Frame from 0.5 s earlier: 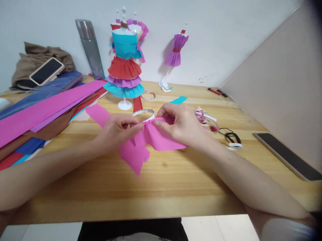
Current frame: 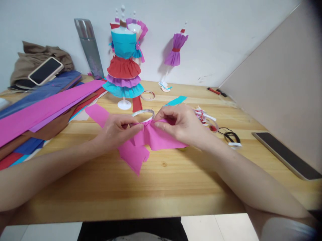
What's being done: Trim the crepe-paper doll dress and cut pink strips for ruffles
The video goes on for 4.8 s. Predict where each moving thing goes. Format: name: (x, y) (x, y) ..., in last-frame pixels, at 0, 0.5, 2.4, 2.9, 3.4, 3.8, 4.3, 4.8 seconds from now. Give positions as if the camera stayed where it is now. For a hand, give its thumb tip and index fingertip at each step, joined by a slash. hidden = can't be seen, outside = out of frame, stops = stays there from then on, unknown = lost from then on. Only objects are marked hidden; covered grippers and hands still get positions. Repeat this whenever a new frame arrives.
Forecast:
pleated pink crepe-paper ruffle with white tape: (154, 136) (151, 137) (157, 121) (155, 120) (156, 121) (156, 123) (152, 142) (152, 143)
left hand: (143, 125)/(137, 134) (144, 127)/(141, 135) (149, 129)/(143, 136) (143, 120)/(131, 133) (147, 127)/(137, 130) (125, 107)/(129, 119) (145, 125)/(130, 137) (145, 123)/(126, 133)

